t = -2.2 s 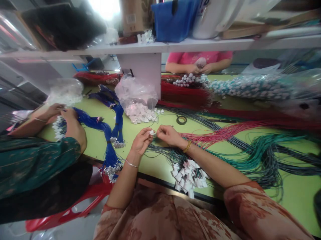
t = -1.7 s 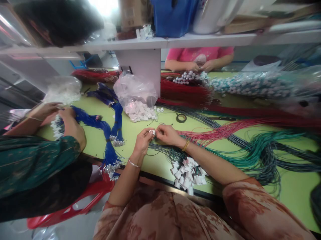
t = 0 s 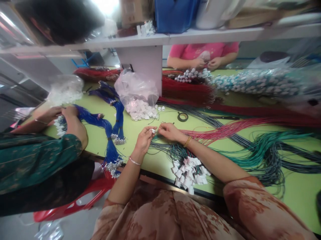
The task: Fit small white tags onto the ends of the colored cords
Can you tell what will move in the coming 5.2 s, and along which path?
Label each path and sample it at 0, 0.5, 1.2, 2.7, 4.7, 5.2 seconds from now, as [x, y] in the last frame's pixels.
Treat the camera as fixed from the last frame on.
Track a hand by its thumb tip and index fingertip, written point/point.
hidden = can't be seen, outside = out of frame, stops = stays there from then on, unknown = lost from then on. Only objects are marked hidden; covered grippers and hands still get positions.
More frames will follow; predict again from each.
small white plastic tag: [153, 131] [157, 134] [161, 128] [164, 130] hidden hidden
left hand: [154, 131]/[154, 129] [158, 132]/[157, 130] [162, 127]/[162, 125] [165, 129]/[165, 126] unknown
right hand: [159, 131]/[161, 134] [161, 132]/[162, 134] [169, 122]/[169, 124] [167, 131]/[170, 134] [156, 104]/[156, 101] [160, 144]/[160, 145]

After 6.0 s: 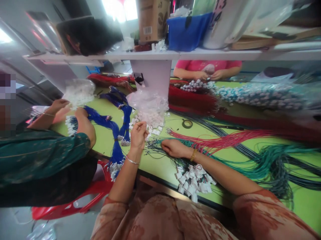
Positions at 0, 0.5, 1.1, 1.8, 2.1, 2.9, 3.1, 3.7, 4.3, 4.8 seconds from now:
small white plastic tag: [146, 130] [144, 127] [157, 133] [160, 135] [159, 136] [158, 136] [159, 137] [159, 134] [161, 135] [162, 135]
left hand: [146, 124]/[145, 122] [142, 124]/[141, 125] [156, 131]/[157, 131] [161, 131]/[162, 131] [160, 132]/[161, 133] [159, 133]/[158, 134] [161, 135]/[160, 135] [159, 133]/[159, 132] [161, 132]/[162, 131] [162, 133]/[163, 132]
right hand: [165, 148]/[166, 150] [160, 146]/[161, 147] [164, 135]/[165, 138] [163, 137]/[165, 140] [165, 135]/[166, 138] [170, 132]/[170, 134] [163, 131]/[164, 133] [167, 135]/[168, 137] [167, 135]/[169, 138] [166, 138]/[167, 139]

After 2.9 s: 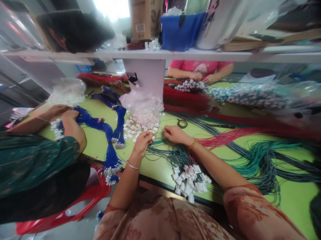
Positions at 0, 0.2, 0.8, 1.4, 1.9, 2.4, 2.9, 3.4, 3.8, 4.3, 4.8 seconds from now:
small white plastic tag: [153, 138] [155, 139] [154, 136] [157, 136] [157, 137] [159, 139] [163, 138] [162, 137] [161, 136] [163, 136] [166, 138]
left hand: [154, 135]/[153, 135] [156, 137]/[155, 137] [155, 134]/[154, 134] [157, 134]/[157, 132] [157, 134]/[158, 133] [160, 136]/[161, 135] [166, 134]/[167, 134] [164, 134]/[164, 134] [161, 133]/[162, 132] [163, 134]/[164, 133] [166, 135]/[167, 135]
right hand: [165, 133]/[165, 135] [159, 133]/[159, 134] [162, 137]/[163, 139] [162, 137]/[164, 140] [161, 139]/[162, 140] [163, 138]/[165, 141] [173, 131]/[174, 133] [174, 130]/[174, 131] [167, 134]/[167, 136] [169, 139]/[169, 139] [169, 139]/[171, 141]

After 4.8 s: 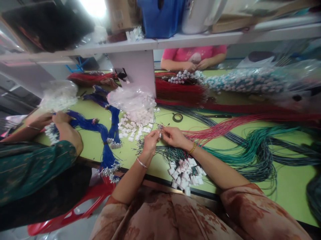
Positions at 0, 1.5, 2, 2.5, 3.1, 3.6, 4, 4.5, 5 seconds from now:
small white plastic tag: hidden [137, 128] [146, 132] [150, 134] [142, 137] [143, 136] [144, 135] [149, 135] [153, 138]
left hand: [160, 131]/[161, 131] [137, 127]/[136, 125] [145, 131]/[144, 130] [151, 134]/[149, 133] [142, 133]/[142, 134] [141, 132]/[142, 134] [143, 132]/[144, 132] [149, 132]/[149, 133] [154, 135]/[154, 137]
right hand: [164, 135]/[166, 137] [145, 131]/[147, 132] [152, 134]/[154, 137] [153, 136]/[156, 139] [153, 133]/[154, 134] [148, 128]/[149, 130] [152, 133]/[154, 136] [153, 136]/[155, 138] [162, 126]/[163, 129]

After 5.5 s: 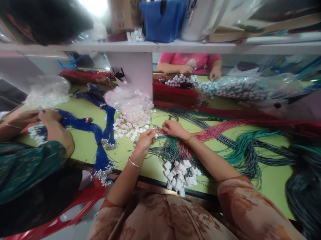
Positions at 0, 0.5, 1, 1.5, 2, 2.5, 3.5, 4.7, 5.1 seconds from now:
small white plastic tag: [155, 135] [154, 134] [153, 134] [157, 135] [187, 162] hidden hidden hidden hidden
small white plastic tag: hidden hidden hidden hidden hidden [134, 136] [141, 131] [140, 138] [140, 137]
left hand: [158, 132]/[158, 133] [155, 130]/[154, 132] [153, 130]/[154, 132] [157, 131]/[157, 133] [186, 161]/[187, 156] [136, 138]/[134, 138] [140, 132]/[138, 129] [138, 137]/[139, 136] [139, 134]/[139, 135]
right hand: [164, 128]/[165, 129] [161, 128]/[161, 130] [161, 135]/[162, 137] [160, 135]/[161, 138] [160, 133]/[162, 136] [151, 147]/[151, 147] [149, 131]/[152, 135] [153, 138]/[153, 139] [151, 133]/[152, 135]

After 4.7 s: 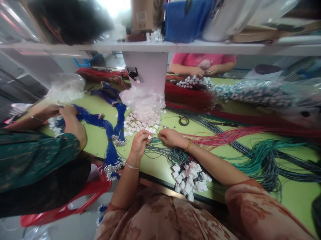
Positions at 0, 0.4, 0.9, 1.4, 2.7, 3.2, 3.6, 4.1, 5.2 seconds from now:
small white plastic tag: [149, 137] [150, 136] [154, 135] [158, 137] [163, 134] [166, 135] [167, 136] [164, 134] hidden
left hand: [148, 135]/[149, 134] [149, 133]/[149, 133] [153, 133]/[153, 133] [160, 135]/[158, 135] [163, 130]/[163, 131] [166, 132]/[165, 133] [168, 132]/[167, 133] [165, 131]/[165, 131] [210, 187]/[211, 175]
right hand: [161, 137]/[162, 139] [161, 132]/[161, 134] [162, 138]/[163, 139] [163, 139]/[164, 142] [170, 135]/[171, 137] [170, 137]/[171, 138] [170, 136]/[172, 138] [172, 137]/[173, 138] [161, 147]/[163, 148]

